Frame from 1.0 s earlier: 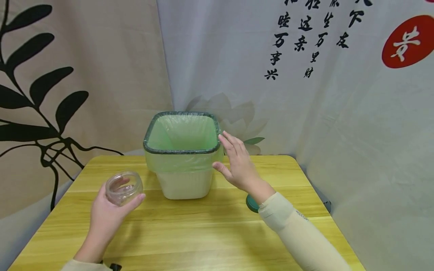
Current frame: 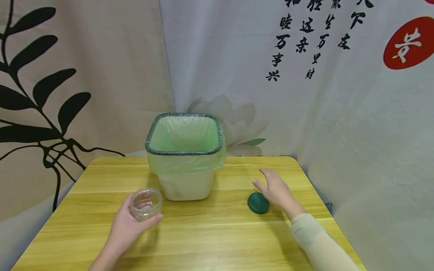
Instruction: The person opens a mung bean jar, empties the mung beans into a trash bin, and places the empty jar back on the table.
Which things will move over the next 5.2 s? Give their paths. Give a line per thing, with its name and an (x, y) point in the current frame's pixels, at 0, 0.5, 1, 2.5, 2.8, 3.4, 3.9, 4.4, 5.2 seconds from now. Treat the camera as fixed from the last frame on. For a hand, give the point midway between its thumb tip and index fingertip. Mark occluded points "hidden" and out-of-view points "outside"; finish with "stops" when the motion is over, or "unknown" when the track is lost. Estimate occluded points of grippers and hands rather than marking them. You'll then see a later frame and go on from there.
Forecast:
clear glass jar: (146, 205) (151, 208) (157, 209) (171, 215) (173, 216) stops
dark green jar lid: (258, 203) (258, 203) (258, 203) (255, 201) (255, 201) (255, 200) (254, 197) (249, 198) (268, 206)
left hand: (151, 202) (156, 206) (161, 208) (174, 214) (175, 216) (178, 217) stops
right hand: (253, 174) (252, 181) (249, 187) (245, 197) (245, 198) (246, 197) (245, 192) (240, 193) (260, 202)

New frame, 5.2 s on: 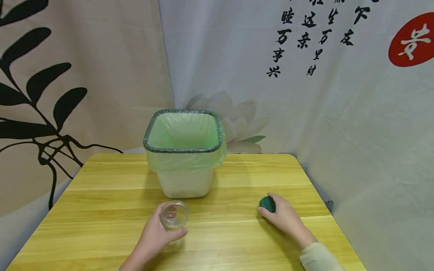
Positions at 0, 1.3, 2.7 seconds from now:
clear glass jar: (174, 216) (225, 204) (243, 204)
left hand: (177, 216) (225, 205) (242, 202)

